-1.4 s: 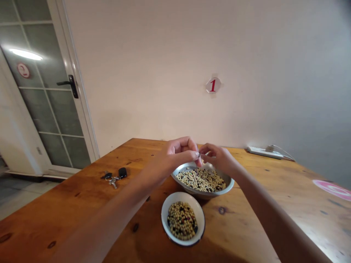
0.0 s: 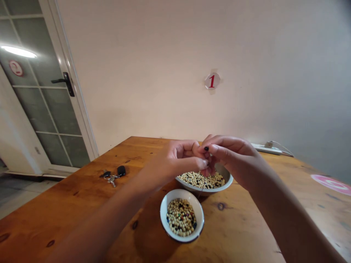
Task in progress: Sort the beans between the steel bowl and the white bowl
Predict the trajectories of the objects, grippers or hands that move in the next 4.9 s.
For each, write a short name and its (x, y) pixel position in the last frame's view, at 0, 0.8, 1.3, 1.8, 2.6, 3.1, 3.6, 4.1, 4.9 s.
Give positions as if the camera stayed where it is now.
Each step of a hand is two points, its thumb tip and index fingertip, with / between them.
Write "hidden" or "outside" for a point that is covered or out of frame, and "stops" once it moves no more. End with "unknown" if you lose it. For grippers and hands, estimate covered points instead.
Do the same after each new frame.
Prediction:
black bean: (206, 148) (206, 146) (202, 145) (199, 148) (195, 158) (194, 162) hidden hidden hidden
left hand: (211, 165)/(205, 164) (208, 161)/(203, 162) (207, 158)/(204, 161) (199, 157)/(197, 156) (195, 162)/(193, 163) (194, 167)/(193, 166) (192, 170)/(195, 169) (193, 169)/(193, 169) (189, 170)/(191, 168)
right hand: (210, 149)/(202, 154) (209, 146)/(203, 152) (205, 146)/(199, 152) (202, 153)/(195, 150) (197, 155)/(196, 155) (196, 157)/(195, 158) (195, 158)/(193, 159) (198, 184)/(193, 184) (195, 155)/(194, 154)

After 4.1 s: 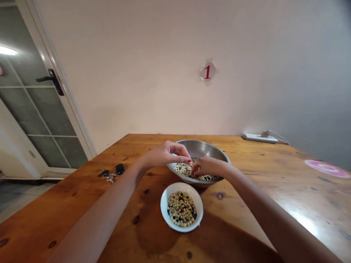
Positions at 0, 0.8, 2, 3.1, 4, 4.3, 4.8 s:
pale yellow bean: hidden hidden (187, 147) (189, 151) (190, 150) (195, 148) (198, 144)
left hand: (191, 162)/(190, 162) (186, 163)/(189, 161) (186, 162)/(185, 152) (186, 167)/(193, 166) (187, 170)/(193, 173) (181, 169)/(187, 171) (178, 168)/(184, 167)
right hand: (196, 176)/(192, 177) (193, 148)/(191, 148) (194, 150)/(193, 148) (193, 151)/(195, 149) (195, 150)/(197, 147) (201, 146)/(203, 142) (203, 145)/(205, 140)

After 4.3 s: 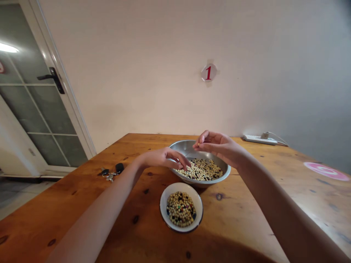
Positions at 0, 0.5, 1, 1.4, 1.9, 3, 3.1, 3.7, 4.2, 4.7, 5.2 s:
pale yellow bean: (195, 148) (198, 145) (199, 143) (199, 141) (198, 144) (198, 145) (198, 145) (197, 147) hidden hidden hidden
left hand: (181, 170)/(187, 172) (178, 168)/(184, 168) (180, 167)/(186, 165) (181, 167)/(186, 167) (180, 165)/(185, 166) (180, 164)/(184, 165) (180, 164)/(184, 165) (180, 163)/(184, 165) (181, 163)/(185, 166) (179, 170)/(186, 174) (175, 170)/(180, 172)
right hand: (201, 147)/(203, 143) (204, 146)/(205, 141) (207, 137)/(209, 135) (201, 144)/(203, 139) (200, 145)/(202, 141) (199, 147)/(199, 144) (199, 147)/(199, 144) (198, 148)/(198, 147) (196, 154)/(192, 153) (186, 161)/(187, 159) (185, 187)/(181, 189)

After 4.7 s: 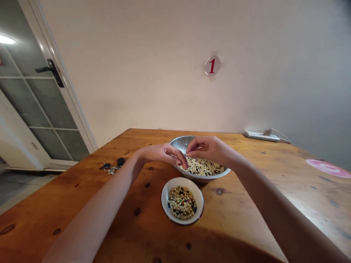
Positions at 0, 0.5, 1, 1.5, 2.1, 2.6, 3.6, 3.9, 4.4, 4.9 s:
left hand: (180, 165)/(187, 169) (176, 165)/(181, 166) (187, 159)/(183, 165) stops
right hand: (188, 155)/(188, 154) (187, 182)/(182, 184) (195, 163)/(192, 163) unknown

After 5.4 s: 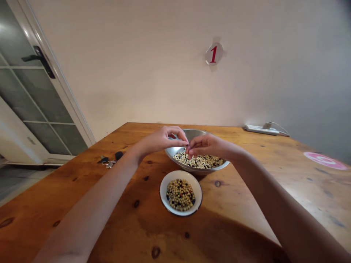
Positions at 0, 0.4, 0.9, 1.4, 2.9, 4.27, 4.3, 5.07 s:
left hand: (188, 144)/(186, 146) (184, 152)/(182, 152) (182, 152)/(180, 154) (182, 152)/(180, 154) (182, 152)/(179, 154) (181, 148)/(181, 150) (181, 147)/(181, 149) (187, 136)/(188, 135)
right hand: (190, 153)/(186, 154) (199, 158)/(195, 161) (200, 161)/(197, 165) (200, 161)/(195, 165) (200, 161)/(195, 163) (195, 157)/(191, 159) (194, 157)/(190, 158) (190, 145)/(187, 145)

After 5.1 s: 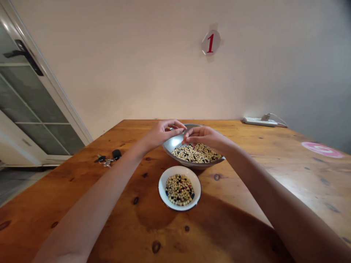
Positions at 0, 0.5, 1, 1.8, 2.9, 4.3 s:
left hand: (184, 130)/(185, 130) (185, 138)/(185, 139) (187, 142)/(186, 143) (185, 146)/(184, 145) stops
right hand: (187, 140)/(184, 140) (189, 148)/(184, 146) (195, 157)/(191, 158) (188, 141)/(187, 140) stops

